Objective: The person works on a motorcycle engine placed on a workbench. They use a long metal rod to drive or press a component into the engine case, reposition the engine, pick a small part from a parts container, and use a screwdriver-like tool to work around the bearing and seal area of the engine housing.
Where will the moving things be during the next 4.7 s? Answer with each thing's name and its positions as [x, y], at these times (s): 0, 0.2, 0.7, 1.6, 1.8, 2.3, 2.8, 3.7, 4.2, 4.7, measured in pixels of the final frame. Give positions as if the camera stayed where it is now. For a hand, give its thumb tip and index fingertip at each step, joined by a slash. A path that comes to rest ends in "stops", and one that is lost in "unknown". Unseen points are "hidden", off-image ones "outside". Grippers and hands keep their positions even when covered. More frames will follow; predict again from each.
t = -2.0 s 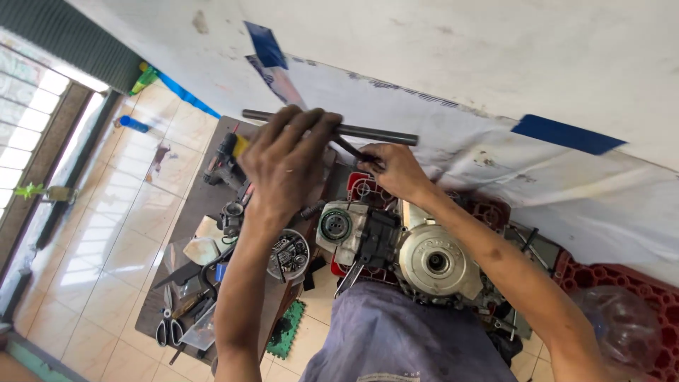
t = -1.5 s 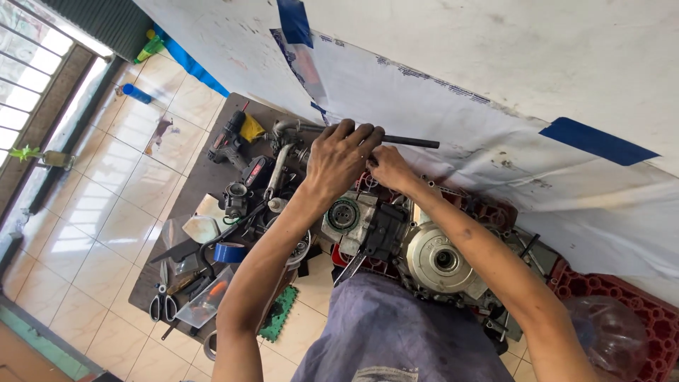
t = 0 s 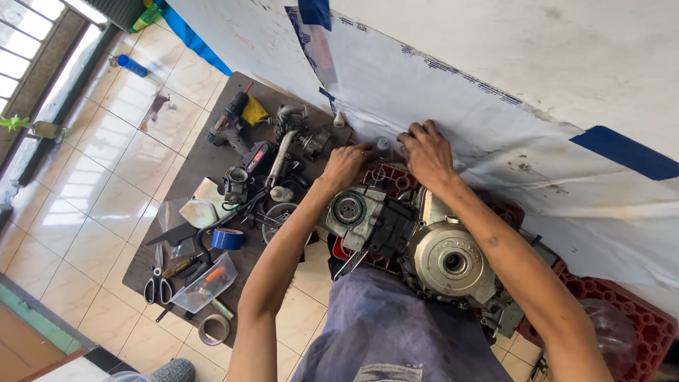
black T-handle socket wrench: [386, 158] [384, 158] [374, 162] [366, 166] stops
left hand: [368, 166]/[376, 153] [365, 168]/[375, 152] [350, 168]/[360, 155] [385, 236]/[388, 223] [386, 237]/[388, 224] [355, 223]/[355, 211] [323, 244]/[317, 234] [289, 237]/[282, 231] [333, 218]/[330, 208] [413, 226]/[415, 217]
right hand: [405, 149]/[400, 137] [408, 168]/[398, 155] [405, 161]/[394, 158] [410, 214]/[411, 205] [409, 216]/[411, 205] [413, 218]/[413, 208] [344, 236]/[330, 218] [312, 219]/[310, 210] [392, 204]/[391, 196] [469, 237]/[469, 228]

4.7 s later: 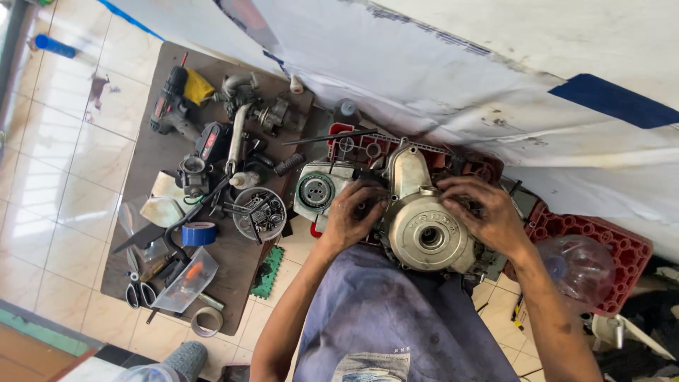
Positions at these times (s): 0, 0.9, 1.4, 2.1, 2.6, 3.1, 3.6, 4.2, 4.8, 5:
left hand: [383, 204]/[385, 194] [392, 205]/[401, 198] [393, 203]/[397, 191] [414, 198]/[419, 175] [399, 199]/[408, 182] [301, 200]/[284, 186] [317, 193]/[304, 181] [315, 192]/[306, 181] [345, 211]/[337, 198] [344, 211]/[336, 199]
right hand: [445, 208]/[444, 196] [473, 208]/[473, 198] [473, 207]/[468, 199] [459, 206]/[454, 196] [456, 202]/[451, 195] [457, 197]/[451, 192] stops

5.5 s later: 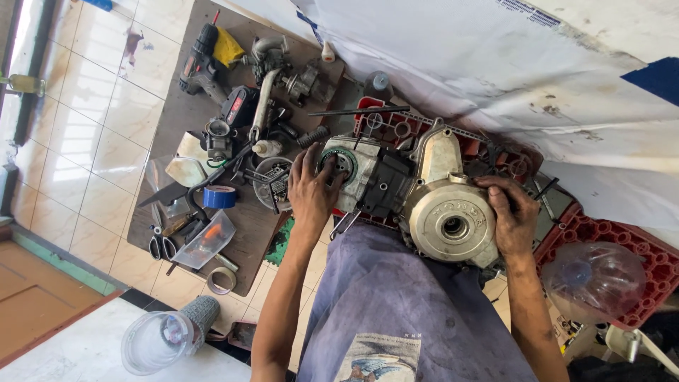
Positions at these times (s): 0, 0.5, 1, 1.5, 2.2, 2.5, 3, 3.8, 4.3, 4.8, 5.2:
left hand: [342, 175]/[334, 158] [338, 188]/[334, 180] [347, 178]/[336, 156] [330, 172]/[317, 162] [329, 174]/[319, 154] [330, 164]/[317, 145] [326, 188]/[319, 173] [315, 169]/[316, 165] [327, 163]/[319, 151] [327, 171]/[320, 150] [331, 172]/[322, 148]
right hand: [490, 188]/[482, 182] [490, 187]/[481, 182] [490, 187]/[481, 182] [490, 187]/[481, 183] [491, 186]/[483, 180] [489, 182]/[484, 178] [447, 179]/[449, 169] [490, 193]/[486, 186] [488, 187]/[483, 182] stops

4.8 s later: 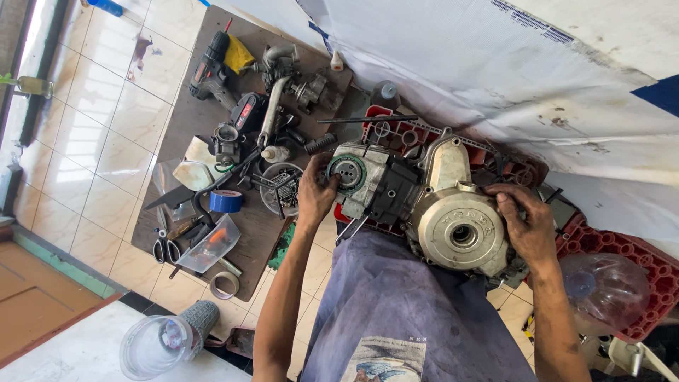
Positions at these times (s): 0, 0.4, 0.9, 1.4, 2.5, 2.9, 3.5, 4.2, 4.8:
left hand: [336, 177]/[330, 156] [341, 178]/[332, 155] [349, 165]/[341, 150] [335, 177]/[325, 164] [325, 178]/[343, 180] [327, 174]/[345, 176] [328, 178]/[345, 173] [316, 178]/[316, 169] [445, 190]/[440, 169]
right hand: [498, 196]/[492, 190] [499, 194]/[491, 190] [498, 195]/[491, 191] [490, 198]/[488, 190] [456, 169]/[468, 135] [437, 158]/[462, 128] [434, 152]/[445, 140] [446, 149]/[461, 132] [490, 168]/[488, 167]

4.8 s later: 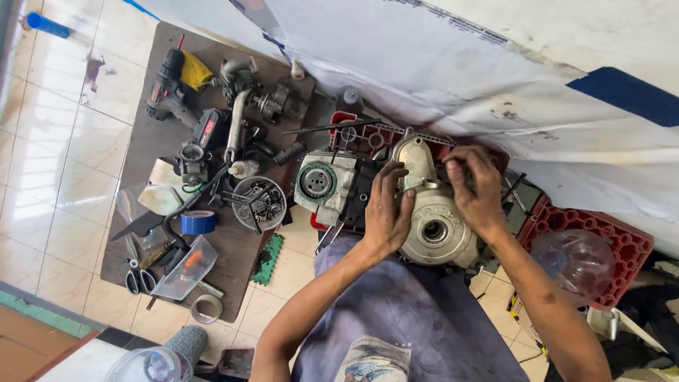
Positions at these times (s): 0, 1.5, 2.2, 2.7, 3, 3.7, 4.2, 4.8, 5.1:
left hand: [410, 190]/[403, 169] [291, 183]/[312, 175] [301, 190]/[304, 173] [300, 188]/[307, 173] [301, 188]/[306, 172] [300, 187]/[296, 177] [308, 190]/[284, 183] [322, 178]/[294, 169] [322, 178]/[302, 160]
right hand: [450, 164]/[449, 162] [416, 176]/[442, 141] [410, 138]/[409, 144] [411, 136]/[410, 144] [409, 138]/[411, 146] [403, 136]/[407, 142] [408, 134]/[408, 139] [401, 134]/[407, 138] [385, 153]/[387, 120]

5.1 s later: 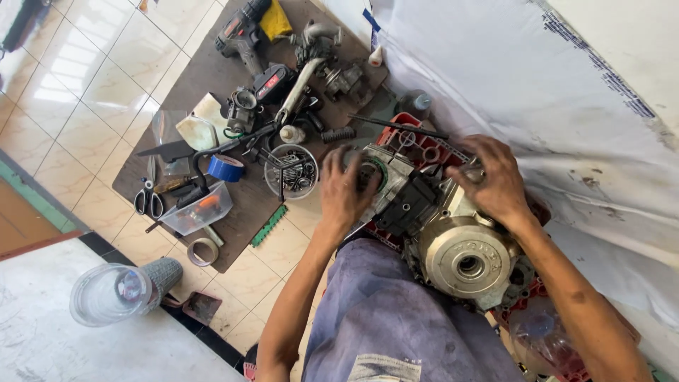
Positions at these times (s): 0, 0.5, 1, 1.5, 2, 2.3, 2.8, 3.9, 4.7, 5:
left hand: [377, 176]/[364, 152] [337, 204]/[330, 194] [330, 218]/[323, 208] [503, 240]/[506, 226] outside/[626, 375] outside/[569, 380] [500, 325]/[503, 321] [469, 295]/[474, 279] [458, 298]/[469, 276] [454, 295]/[459, 278]
right hand: [447, 176]/[461, 144] [376, 200]/[370, 174] [393, 190]/[384, 171] [557, 257]/[566, 237] outside outside [513, 356]/[518, 352] [467, 311]/[467, 314] [466, 299]/[477, 291] [464, 301]/[480, 295]

